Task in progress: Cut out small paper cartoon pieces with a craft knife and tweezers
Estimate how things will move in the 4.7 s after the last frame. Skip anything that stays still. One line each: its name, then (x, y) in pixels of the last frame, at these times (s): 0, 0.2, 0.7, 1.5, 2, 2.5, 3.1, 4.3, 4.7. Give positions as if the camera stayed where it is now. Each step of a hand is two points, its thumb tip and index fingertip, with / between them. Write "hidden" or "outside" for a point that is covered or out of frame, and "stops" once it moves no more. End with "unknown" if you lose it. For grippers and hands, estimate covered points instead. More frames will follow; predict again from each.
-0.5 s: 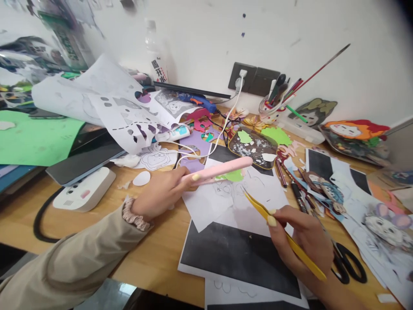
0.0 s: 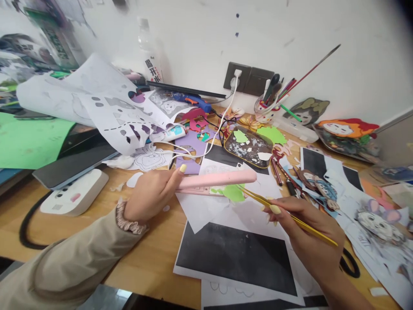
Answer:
pink hair straightener: (215, 179) (218, 184) (216, 182) (211, 166) (208, 165) (210, 168) (209, 169) (215, 184) (216, 185)
yellow tweezers: (288, 217) (286, 217) (281, 223) (273, 229) (253, 227) (252, 231) (255, 237) (290, 220) (280, 226)
green paper cutout: (232, 193) (233, 197) (231, 195) (229, 176) (227, 166) (226, 171) (227, 172) (232, 197) (231, 200)
left hand: (183, 171)/(173, 192) (182, 172)/(175, 190) (178, 169)/(176, 184) (177, 164)/(169, 186) (194, 191)/(184, 180) (192, 193)/(184, 181) (193, 191)/(185, 182) (184, 171)/(176, 191) (179, 171)/(177, 189)
right hand: (274, 212)/(272, 206) (271, 214)/(268, 211) (268, 220)/(266, 218) (262, 228)/(258, 225) (246, 222)/(241, 222) (245, 225)/(242, 227) (250, 233)/(244, 233) (277, 215)/(273, 210) (270, 219)/(265, 219)

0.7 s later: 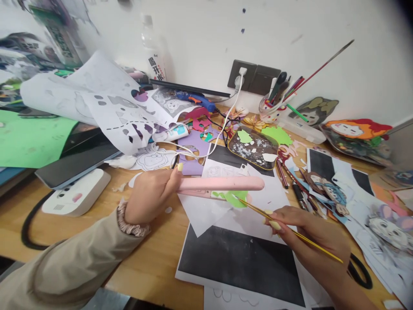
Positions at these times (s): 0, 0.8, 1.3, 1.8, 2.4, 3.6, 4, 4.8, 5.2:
pink hair straightener: (219, 184) (214, 168) (211, 166) (213, 170) (212, 170) (219, 186) (220, 187) (218, 185) (218, 184)
yellow tweezers: (288, 229) (280, 235) (259, 233) (258, 236) (261, 243) (298, 226) (288, 233) (279, 234) (278, 235)
green paper cutout: (236, 198) (233, 178) (231, 168) (229, 172) (231, 174) (236, 200) (235, 203) (233, 201) (232, 200)
left hand: (180, 170)/(178, 185) (180, 165)/(171, 188) (197, 193)/(186, 182) (195, 195)/(187, 182) (195, 193)/(187, 184) (186, 172)/(178, 193) (182, 172)/(179, 190) (178, 168)/(175, 188) (176, 168)/(173, 190)
right hand: (275, 225)/(273, 223) (267, 234)/(263, 231) (251, 227)/(246, 227) (249, 230)/(247, 232) (255, 238)/(249, 238) (284, 221)/(280, 215) (277, 225)/(271, 225) (271, 229)/(265, 229) (270, 232)/(263, 230)

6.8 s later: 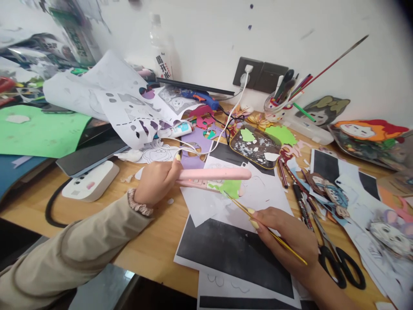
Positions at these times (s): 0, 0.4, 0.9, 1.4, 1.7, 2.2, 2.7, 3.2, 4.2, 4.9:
pink hair straightener: (213, 175) (212, 160) (212, 163) (213, 165) (214, 167) (214, 167) (214, 168) (216, 176) stops
yellow tweezers: (265, 227) (261, 228) (249, 224) (242, 221) (240, 219) (243, 222) (294, 223) (275, 222) (261, 224) (262, 229)
green paper cutout: (230, 188) (231, 168) (231, 166) (231, 169) (232, 171) (231, 171) (234, 174) (233, 189) stops
left hand: (179, 161)/(179, 178) (182, 157)/(177, 178) (198, 188)/(189, 176) (197, 188)/(189, 178) (197, 188)/(189, 179) (197, 189)/(188, 179) (197, 179)/(189, 180) (189, 170)/(177, 186) (188, 167)/(177, 183) (187, 166)/(174, 184)
right hand: (258, 226)/(253, 225) (255, 224)/(248, 224) (243, 218)/(236, 220) (236, 217)/(231, 216) (235, 215)/(230, 215) (240, 218)/(233, 218) (282, 213)/(279, 209) (266, 215)/(261, 212) (255, 218)/(250, 218) (256, 222)/(250, 221)

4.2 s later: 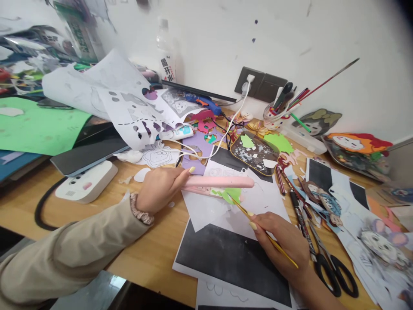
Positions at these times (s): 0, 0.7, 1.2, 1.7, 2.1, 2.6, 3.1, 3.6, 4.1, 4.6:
pink hair straightener: (216, 182) (217, 181) (216, 168) (217, 168) (217, 169) (217, 172) (217, 174) (217, 173) (219, 181) (219, 184)
yellow tweezers: (263, 230) (264, 235) (260, 242) (245, 246) (237, 250) (239, 258) (262, 241) (298, 231) (282, 230) (275, 233)
green paper cutout: (231, 195) (232, 194) (233, 179) (233, 173) (233, 174) (233, 177) (233, 180) (235, 183) (235, 193) (233, 197)
left hand: (190, 170)/(178, 186) (189, 169)/(175, 187) (188, 164)/(179, 185) (200, 193)/(191, 181) (198, 192)/(191, 182) (198, 192)/(192, 182) (198, 193)/(192, 182) (198, 182)/(187, 183) (189, 171)/(176, 188) (183, 170)/(181, 183)
right hand: (256, 224)/(252, 224) (257, 228)/(252, 227) (252, 236)/(244, 235) (238, 240)/(231, 238) (230, 250)/(225, 249) (233, 256)/(231, 259) (256, 235)/(251, 234) (283, 226)/(284, 215) (272, 224)/(267, 217) (265, 227)/(261, 224)

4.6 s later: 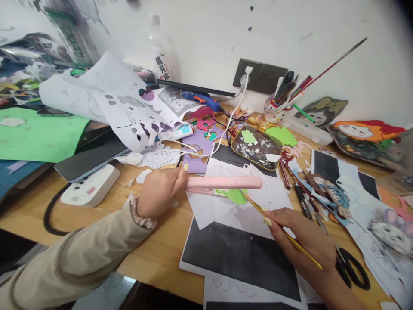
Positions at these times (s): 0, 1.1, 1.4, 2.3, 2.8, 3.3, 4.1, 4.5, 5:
pink hair straightener: (221, 183) (219, 181) (218, 177) (220, 176) (213, 158) (218, 167) stops
yellow tweezers: (281, 230) (263, 229) (264, 223) (262, 232) (255, 236) (252, 237) (252, 238) (257, 241) (272, 230)
green paper cutout: (236, 195) (232, 194) (232, 188) (234, 188) (235, 162) (235, 171) (235, 174) stops
left hand: (184, 171)/(183, 183) (183, 167)/(182, 182) (180, 166)/(180, 178) (181, 166)/(181, 181) (199, 178)/(187, 179) (199, 192)/(192, 179) stops
right hand: (270, 224)/(266, 221) (257, 222)/(251, 221) (258, 219)/(252, 217) (256, 229)/(251, 227) (248, 230)/(243, 229) (244, 228)/(241, 229) (251, 237)/(244, 233) (252, 237)/(247, 234) (263, 226)/(261, 229)

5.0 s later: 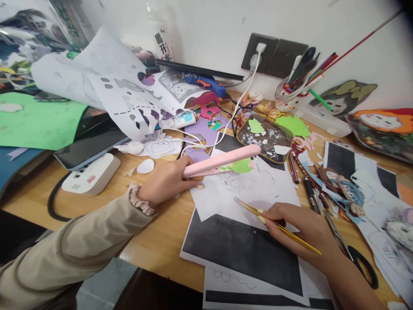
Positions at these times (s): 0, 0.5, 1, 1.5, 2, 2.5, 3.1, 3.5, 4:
pink hair straightener: (221, 160) (220, 160) (224, 173) (224, 179) (226, 177) (225, 175) (223, 172) (221, 156) (223, 158)
yellow tweezers: (277, 226) (301, 223) (306, 216) (290, 223) (290, 226) (282, 231) (276, 230) (280, 236) (239, 243)
green paper cutout: (240, 166) (240, 166) (244, 185) (240, 194) (241, 191) (240, 190) (239, 186) (240, 169) (240, 164)
left hand: (202, 183)/(194, 171) (202, 183)/(193, 170) (199, 168)/(188, 179) (192, 162)/(182, 179) (192, 162)/(183, 178) (190, 160)/(178, 179) (191, 159)/(180, 179) (188, 152)/(180, 177) (205, 180)/(194, 170)
right hand: (268, 221)/(265, 224) (286, 217)/(287, 219) (292, 208)/(291, 204) (278, 213)/(274, 212) (277, 217)/(273, 217) (273, 225)/(267, 223) (271, 227)/(265, 225) (271, 230)/(265, 232) (234, 239)/(228, 236)

